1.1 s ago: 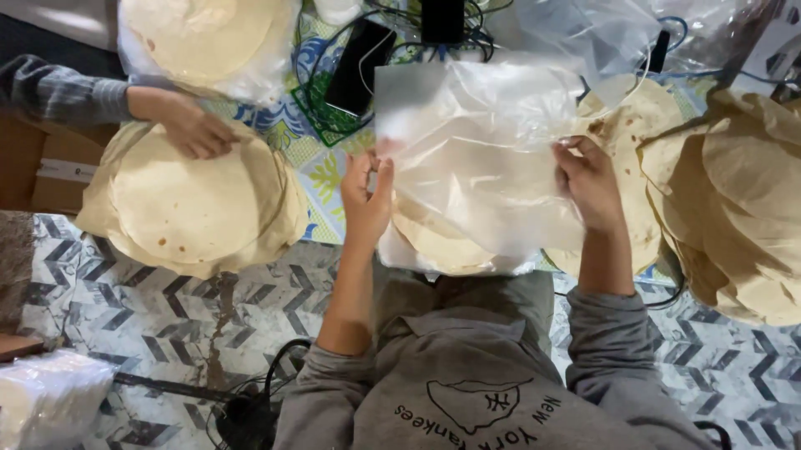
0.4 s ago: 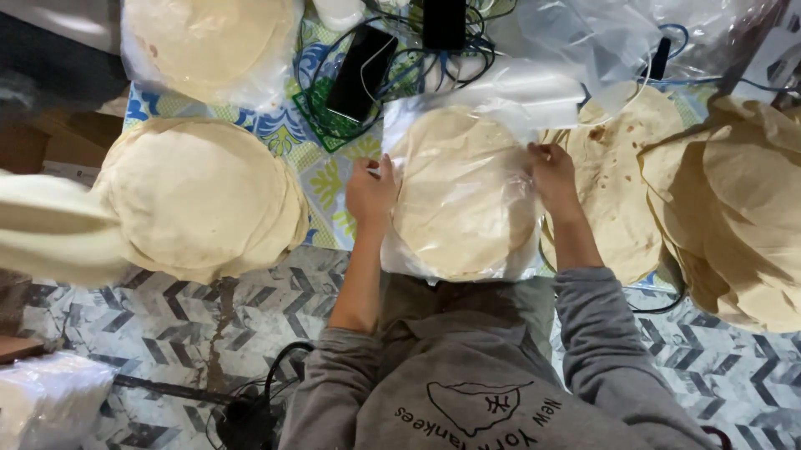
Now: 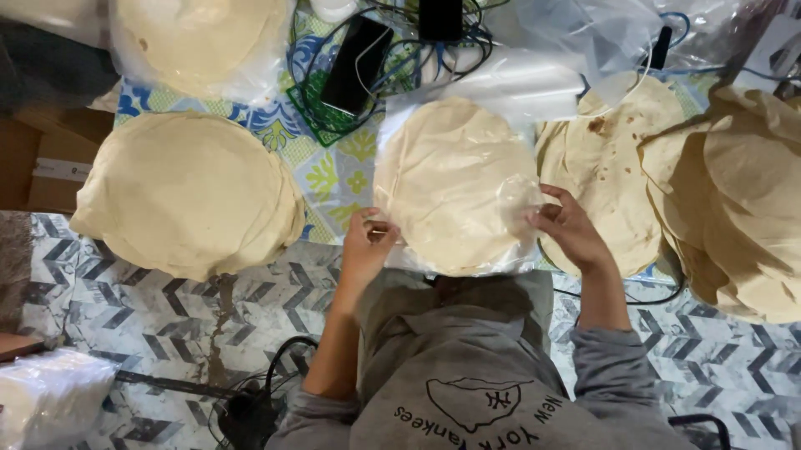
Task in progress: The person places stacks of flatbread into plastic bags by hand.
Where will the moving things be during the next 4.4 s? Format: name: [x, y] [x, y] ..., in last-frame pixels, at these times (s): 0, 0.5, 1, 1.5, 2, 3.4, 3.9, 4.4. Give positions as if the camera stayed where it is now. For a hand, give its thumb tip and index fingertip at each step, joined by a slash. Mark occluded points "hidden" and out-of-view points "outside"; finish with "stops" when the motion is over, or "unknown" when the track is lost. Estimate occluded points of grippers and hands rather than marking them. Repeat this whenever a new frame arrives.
flatbread with brown spots: [617, 171] [617, 171] [617, 171] [617, 171] [617, 171] [626, 171] [738, 167] [736, 232]
left hand: [393, 227]/[376, 210] [391, 263]/[381, 250] [420, 198]/[415, 178] [449, 176]/[416, 139] [403, 159]/[381, 150] [346, 190]/[344, 181] [345, 193]/[343, 184] [378, 212]/[379, 206]
right hand: [537, 211]/[543, 187] [536, 249]/[540, 231] [521, 200]/[528, 178] [455, 168]/[468, 131] [458, 155]/[477, 120] [572, 131]/[595, 115] [760, 211]/[751, 186] [778, 320]/[764, 306]

